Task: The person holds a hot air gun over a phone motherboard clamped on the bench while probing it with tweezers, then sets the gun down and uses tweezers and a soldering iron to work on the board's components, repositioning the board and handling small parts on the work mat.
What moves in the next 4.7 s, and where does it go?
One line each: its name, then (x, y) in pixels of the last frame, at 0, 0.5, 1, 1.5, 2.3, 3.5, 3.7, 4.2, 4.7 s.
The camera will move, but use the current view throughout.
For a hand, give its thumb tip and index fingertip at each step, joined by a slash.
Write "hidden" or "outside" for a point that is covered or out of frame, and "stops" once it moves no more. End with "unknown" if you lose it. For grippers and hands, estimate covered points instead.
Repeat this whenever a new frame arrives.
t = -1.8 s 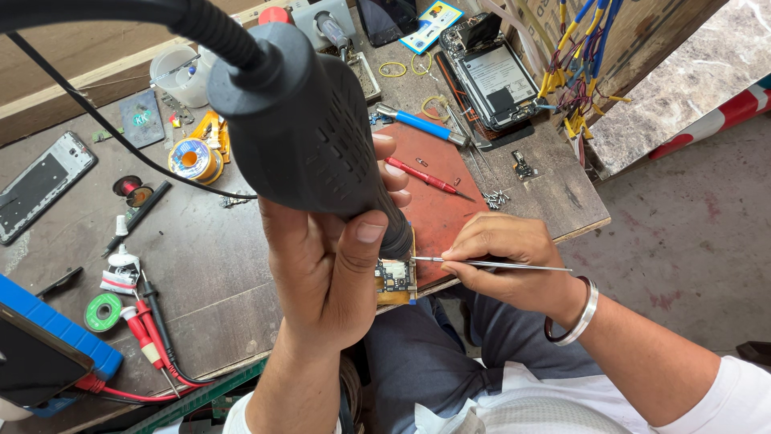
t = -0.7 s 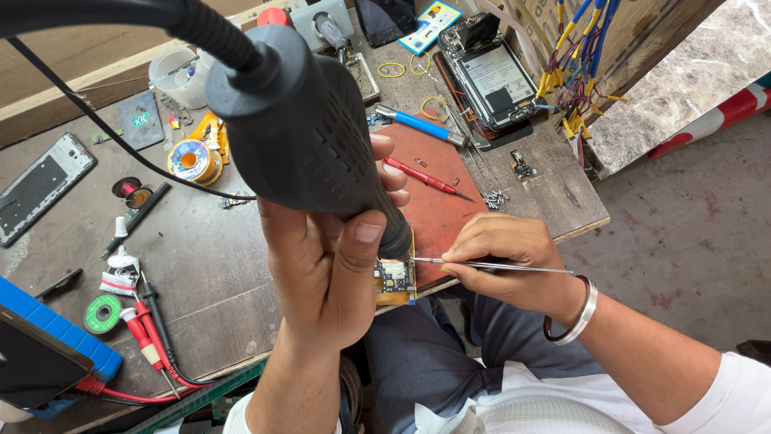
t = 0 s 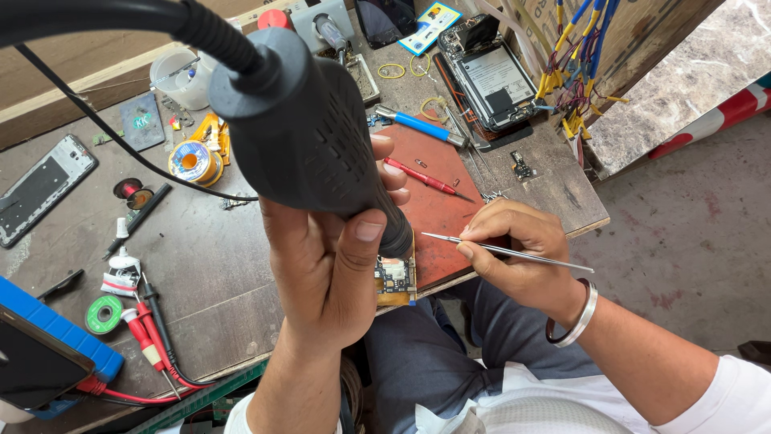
metal tweezers: (507, 252) (508, 252) (508, 253) (507, 256) (498, 265) (493, 267) (494, 268) (518, 244) (520, 242)
right hand: (463, 247)/(469, 239) (464, 248)/(469, 239) (464, 248)/(469, 240) (461, 254)/(468, 245) (453, 268)/(456, 258) (446, 269)/(453, 261) (451, 269)/(459, 261) (474, 234)/(481, 225) (478, 232)/(486, 221)

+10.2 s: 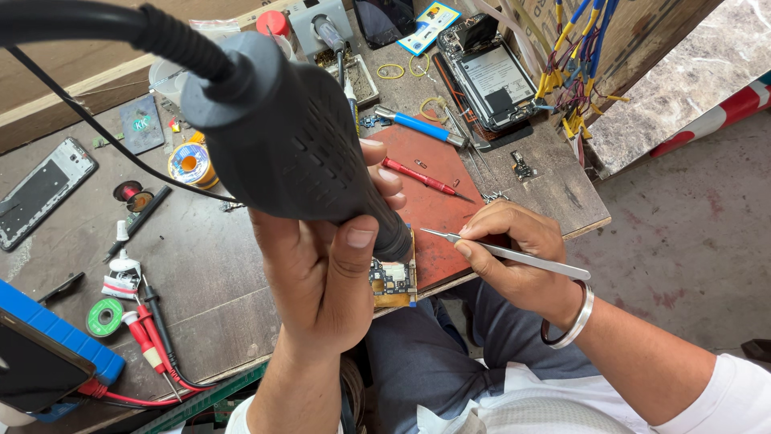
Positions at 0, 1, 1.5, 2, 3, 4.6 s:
black hot air gun: (287, 143) (271, 150) (273, 150) (278, 146) (273, 142) hidden
metal tweezers: (505, 252) (493, 264) (494, 265) (498, 266) (503, 261) (581, 257)
left hand: (366, 219)/(306, 157) (356, 222)/(290, 163) (359, 222)/(290, 161) (362, 220)/(292, 156) (361, 222)/(300, 158) unknown
right hand: (460, 246)/(469, 235) (450, 267)/(459, 256) (449, 266)/(456, 256) (451, 265)/(460, 255) (459, 259)/(466, 248) (544, 266)/(536, 254)

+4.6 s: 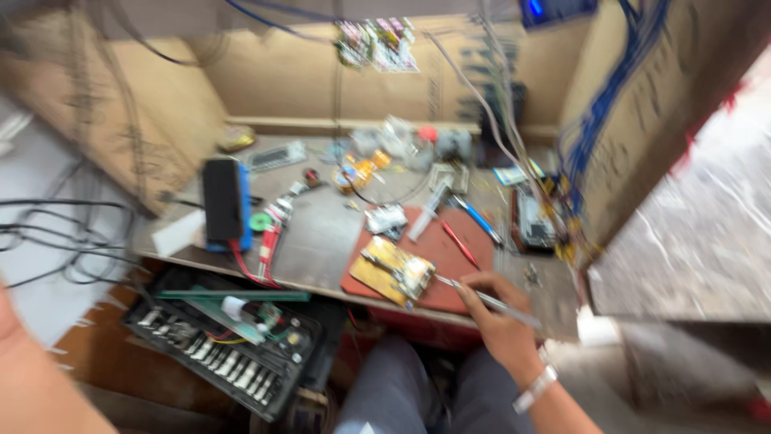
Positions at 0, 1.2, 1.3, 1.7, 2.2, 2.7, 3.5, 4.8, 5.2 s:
metal tweezers: (488, 299) hidden hidden (451, 259) (468, 274) (468, 244) (474, 227) (457, 242) (458, 243)

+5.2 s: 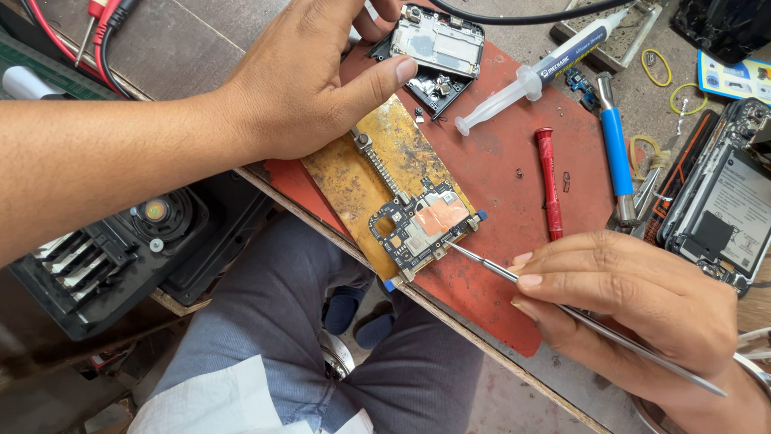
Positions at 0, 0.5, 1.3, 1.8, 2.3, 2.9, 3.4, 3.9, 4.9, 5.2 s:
metal tweezers: (583, 318) (589, 321) (593, 314) (589, 318) (589, 319) (588, 321) (591, 329) (593, 317) (588, 328) (614, 328)
left hand: (405, 71)/(384, 18) (404, 70)/(384, 20) (398, 67)/(381, 26) (400, 68)/(381, 26) (400, 68)/(382, 26) (401, 69)/(383, 28) (401, 69)/(383, 27) (399, 69)/(383, 28) (401, 64)/(396, 1) (400, 55)/outside
right hand: (532, 320)/(527, 270) (531, 320)/(528, 275) (539, 314)/(530, 263) (529, 312)/(528, 267) (528, 307)/(531, 266) (527, 310)/(530, 273) (527, 307)/(531, 275) (532, 302)/(533, 267) (528, 308)/(533, 280) (550, 296)/(563, 271)

